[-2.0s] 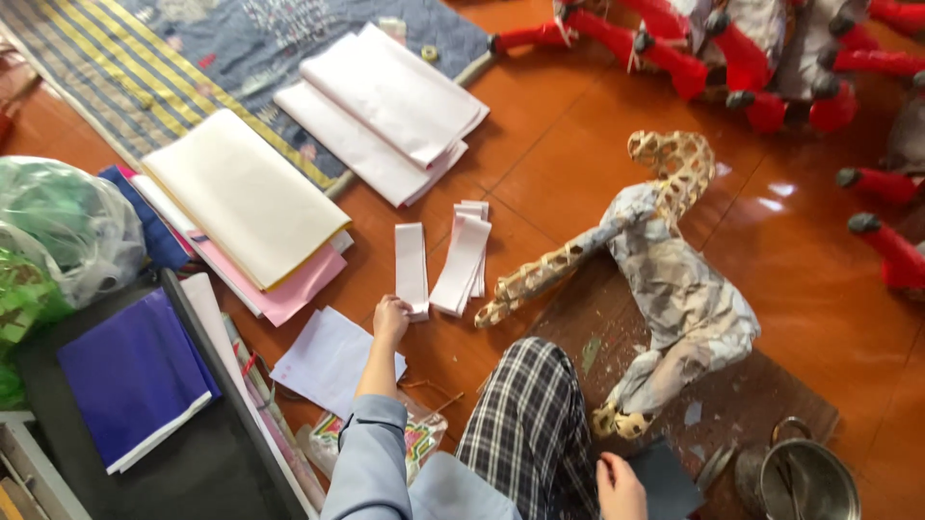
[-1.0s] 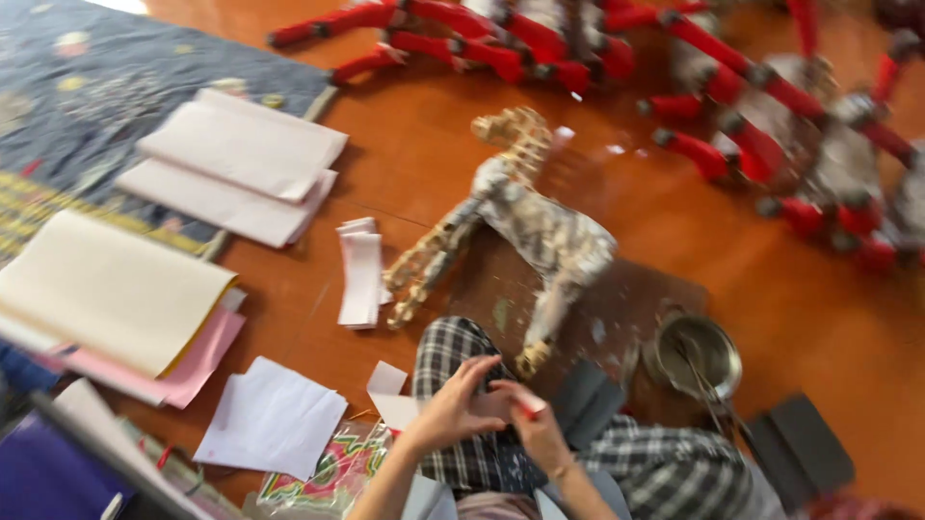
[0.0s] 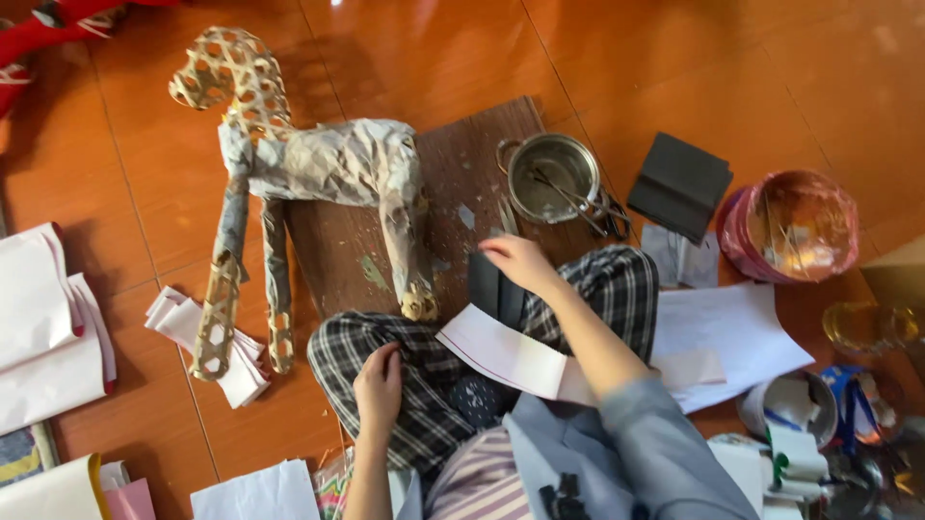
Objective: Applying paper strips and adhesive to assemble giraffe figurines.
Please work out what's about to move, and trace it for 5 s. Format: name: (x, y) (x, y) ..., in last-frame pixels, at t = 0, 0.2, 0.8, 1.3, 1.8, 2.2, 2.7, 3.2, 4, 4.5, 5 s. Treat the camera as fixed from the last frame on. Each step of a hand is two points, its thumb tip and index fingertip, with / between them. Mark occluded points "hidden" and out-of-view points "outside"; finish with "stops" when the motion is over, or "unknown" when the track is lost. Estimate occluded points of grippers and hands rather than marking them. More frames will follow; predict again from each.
woven bamboo giraffe figurine: (330, 162) (330, 162) (330, 162) (330, 162) (330, 162) (330, 162) (330, 162) (330, 162) (330, 162) (330, 162) (339, 179)
small stack of black paper: (494, 289) (494, 289) (494, 289) (494, 289) (484, 296) (483, 267) (489, 265) (499, 284) (528, 256) (482, 275) (482, 275)
black paper sheet: hidden hidden hidden hidden hidden hidden hidden hidden (481, 276) (408, 329) (403, 304)
left hand: (395, 353)/(394, 342) (373, 347)/(373, 341) (374, 337)/(373, 333) (373, 333)/(372, 329) (372, 337)/(372, 332) (371, 338)/(370, 334) (374, 338)/(374, 334) (479, 295)/(466, 274) (471, 326)/(455, 306) (395, 342)/(416, 330) (415, 316)/(407, 303)
right hand: (491, 252)/(485, 246) (462, 216)/(453, 207) (471, 196)/(442, 173) (510, 239)/(524, 212) (478, 277)/(489, 276) (483, 252)/(500, 252) (498, 244)/(500, 247) (488, 262)/(504, 271) (516, 301)/(504, 287) (437, 362)/(423, 357) (416, 292)/(429, 286)

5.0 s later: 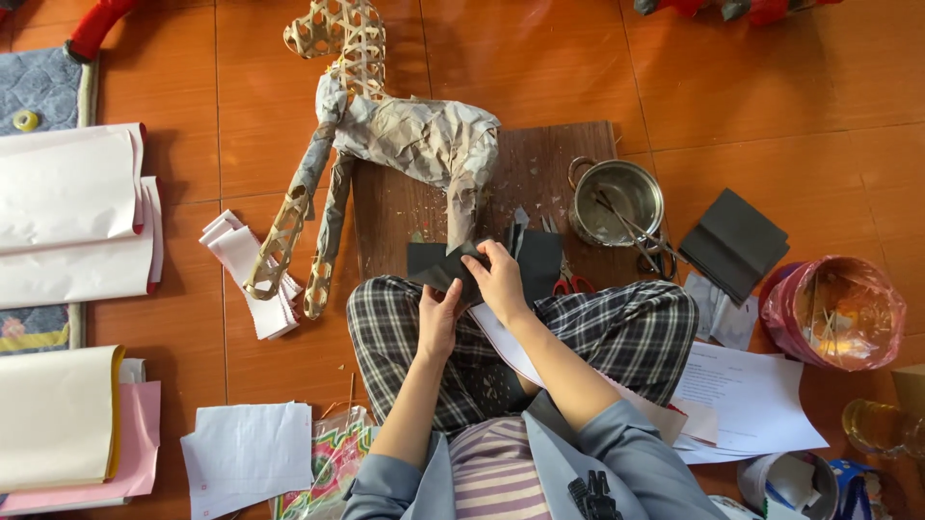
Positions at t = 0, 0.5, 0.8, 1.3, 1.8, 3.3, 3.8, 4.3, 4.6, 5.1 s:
red and white paper strip: (614, 393) (614, 393) (614, 393) (614, 393) (614, 393) (588, 370) (599, 279) (599, 251) (596, 257) (569, 290)
black paper sheet: (447, 267) (463, 275) (471, 280) (481, 275) (478, 276) (461, 276) (460, 280) (467, 283) stops
left hand: (456, 281)/(449, 268) (457, 244)/(451, 234) (470, 242)/(467, 226) (475, 247)/(474, 232) (478, 248)/(475, 234) (472, 247)/(471, 251) (471, 250)/(469, 256) (478, 254)/(477, 261) (476, 251)/(473, 259) (447, 234)/(478, 240)
right hand: (463, 257)/(476, 256) (463, 241)/(472, 241) (475, 247)/(476, 246) (494, 298)/(503, 279) (481, 288)/(484, 286) (516, 341)/(524, 306) (572, 238)/(569, 234) (567, 198)/(565, 194) (578, 192)/(571, 173) (483, 260)/(471, 239)

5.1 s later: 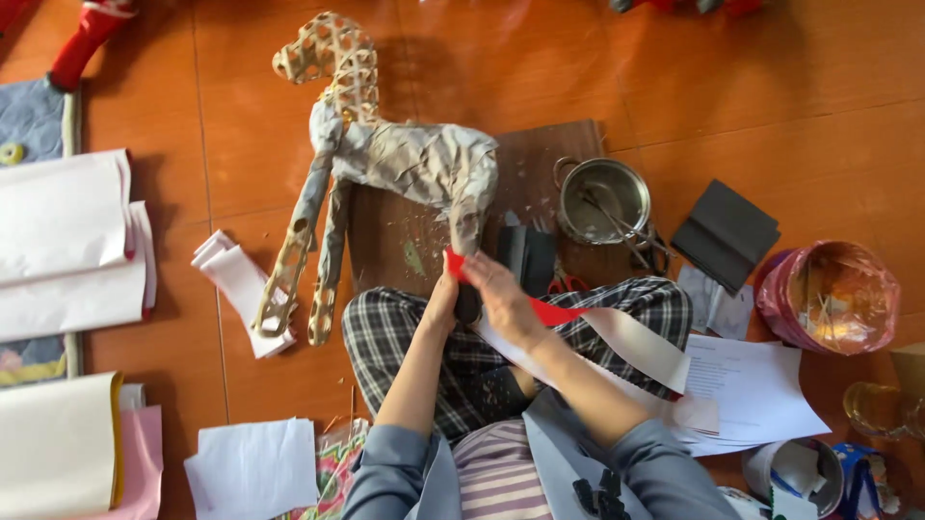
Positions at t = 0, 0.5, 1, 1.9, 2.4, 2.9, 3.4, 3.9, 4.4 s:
woven bamboo giraffe figurine: (405, 159) (402, 173) (410, 170) (410, 172) (411, 172) (408, 174) (399, 169) (391, 179) (397, 184)
red and white paper strip: (571, 315) (551, 324) (537, 313) (571, 292) (581, 312) (548, 322) (440, 198) (513, 253) (492, 279)
left hand: (444, 254)/(475, 258) (437, 285)/(450, 290) (437, 288)/(447, 291) (485, 298)/(467, 276) (481, 296)/(465, 279) (486, 305)/(451, 272) (490, 236)/(486, 209) (484, 282)/(467, 267) (481, 284)/(465, 270)
right hand: (482, 281)/(468, 261) (466, 316)/(449, 299) (503, 302)/(495, 313) (528, 291)/(546, 265) (476, 292)/(474, 278) (459, 271)/(454, 274) (494, 268)/(481, 263) (510, 265)/(506, 264) (546, 296)/(540, 259)

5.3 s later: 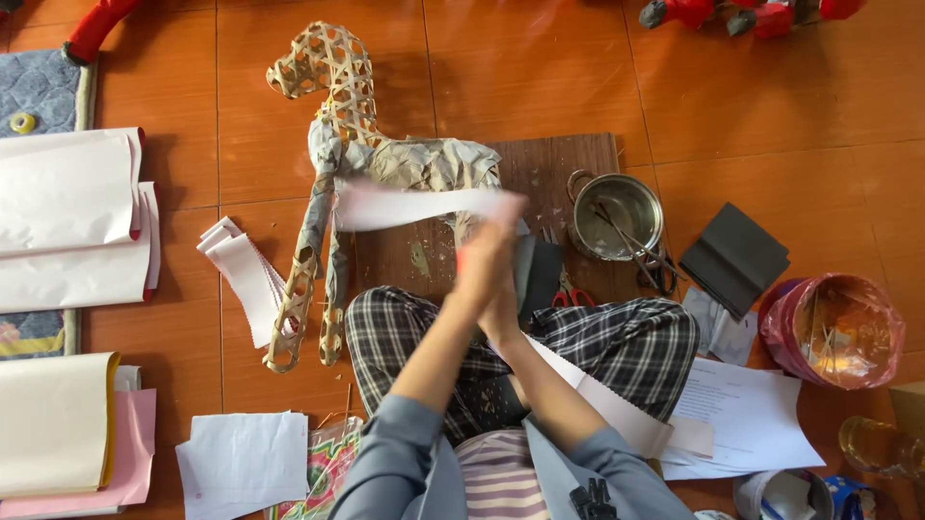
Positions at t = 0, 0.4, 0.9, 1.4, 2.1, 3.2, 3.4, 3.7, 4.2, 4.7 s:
red and white paper strip: (434, 204) (525, 270) (548, 267) (456, 278) (487, 256) (487, 262) (481, 266) (470, 272) (477, 267) (473, 289)
left hand: (497, 238)/(502, 224) (482, 271)/(463, 258) (491, 282)/(449, 252) (488, 287)/(445, 253) (478, 244)/(465, 232) (485, 260)/(443, 236) (479, 262)/(442, 236) (483, 265)/(440, 230) (467, 220)/(450, 187) (470, 220)/(466, 198)
right hand: (486, 261)/(480, 253) (503, 268)/(502, 264) (623, 270)/(648, 265) (470, 244)/(454, 255) (507, 250)/(500, 245) (477, 295)/(493, 270) (468, 244)/(478, 246) (483, 223)/(459, 230) (554, 238)/(558, 230) (611, 266)/(613, 258)

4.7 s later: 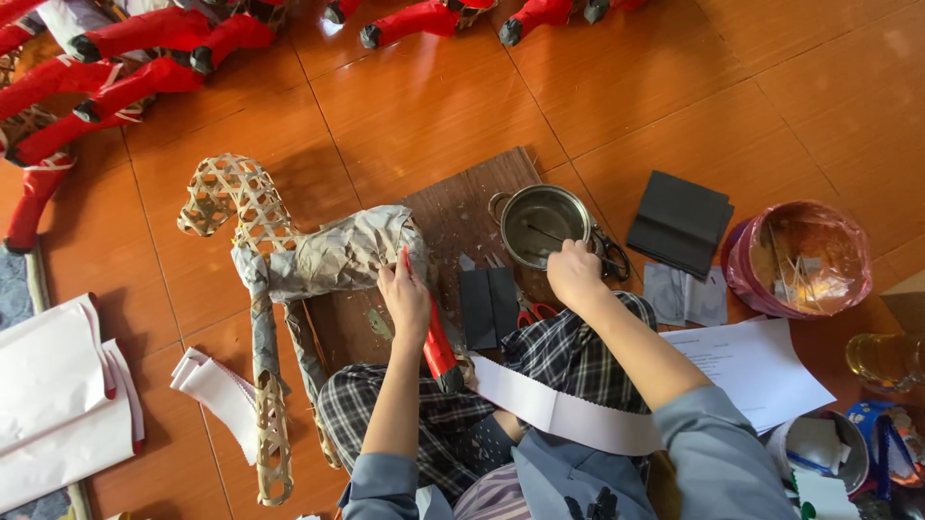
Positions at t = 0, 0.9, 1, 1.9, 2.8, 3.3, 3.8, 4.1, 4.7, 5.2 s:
red and white paper strip: (435, 335) (436, 319) (437, 322) (437, 320) (428, 313) (420, 294) (419, 291) (419, 289) (422, 292) (422, 297)
thin glue stick: (556, 240) (442, 286) (441, 300) (440, 263) (553, 238) stops
left hand: (412, 270)/(402, 250) (396, 279)/(393, 256) (405, 285)/(394, 256) (411, 293)/(396, 259) (387, 274)/(410, 260) (441, 314)/(398, 298) (438, 312)/(399, 294) (436, 311)/(400, 293) (437, 313)/(400, 294) (436, 321)/(405, 304)
right hand: (562, 269)/(562, 261) (476, 312)/(466, 295) (473, 319)/(460, 303) (478, 285)/(468, 271) (430, 277)/(438, 267) (429, 254)/(434, 260) (427, 257)/(433, 256) (425, 262)/(431, 259) (444, 243)/(440, 247) (446, 212)/(457, 205)

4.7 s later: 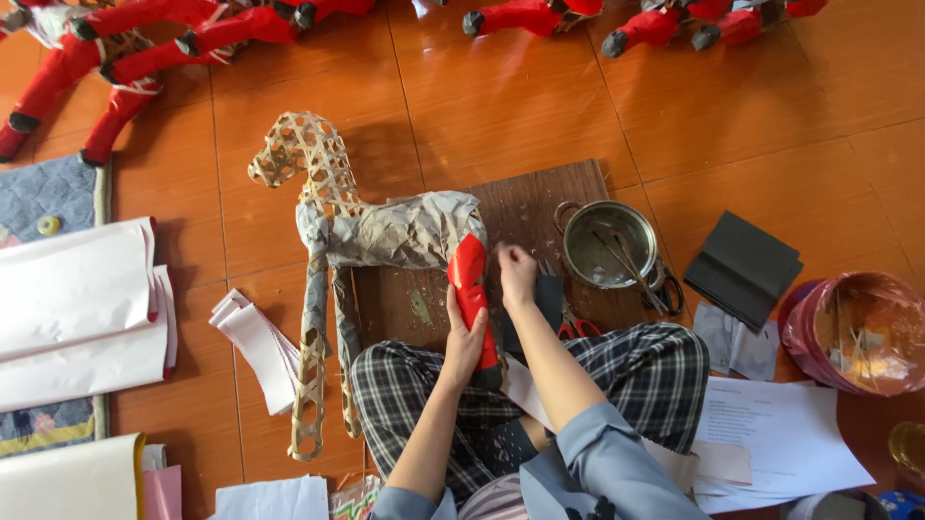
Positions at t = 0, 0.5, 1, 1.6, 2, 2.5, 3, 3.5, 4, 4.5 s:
woven bamboo giraffe figurine: (393, 231) (393, 228) (381, 231) (423, 150) (413, 158) stops
red and white paper strip: (470, 286) (469, 290) (456, 292) (515, 175) stops
small stack of black paper: (548, 300) (548, 300) (548, 300) (523, 307) (523, 302) (468, 327) (536, 337) (466, 296) stops
black paper sheet: (488, 376) (487, 382) (470, 375) (556, 231) stops
black paper sheet: hidden hidden hidden hidden hidden hidden (496, 282) (463, 330) (446, 321) (403, 321)
left hand: (482, 309)/(447, 284) (480, 317)/(451, 295) (241, 435)/(266, 398) (396, 289)/(390, 266) (403, 314)/(391, 281) (450, 345)/(441, 320) (487, 310)/(470, 302) (428, 340)/(443, 337) (399, 337)/(423, 323) (413, 333)/(418, 310)
right hand: (498, 242)/(492, 244) (505, 211)/(514, 206) (481, 350)/(462, 337) (519, 301)/(526, 298) (508, 314)/(520, 309) (490, 338)/(496, 330) (540, 328)/(554, 321) (462, 380)/(457, 364) (479, 318)/(478, 270) (420, 310)/(424, 300)

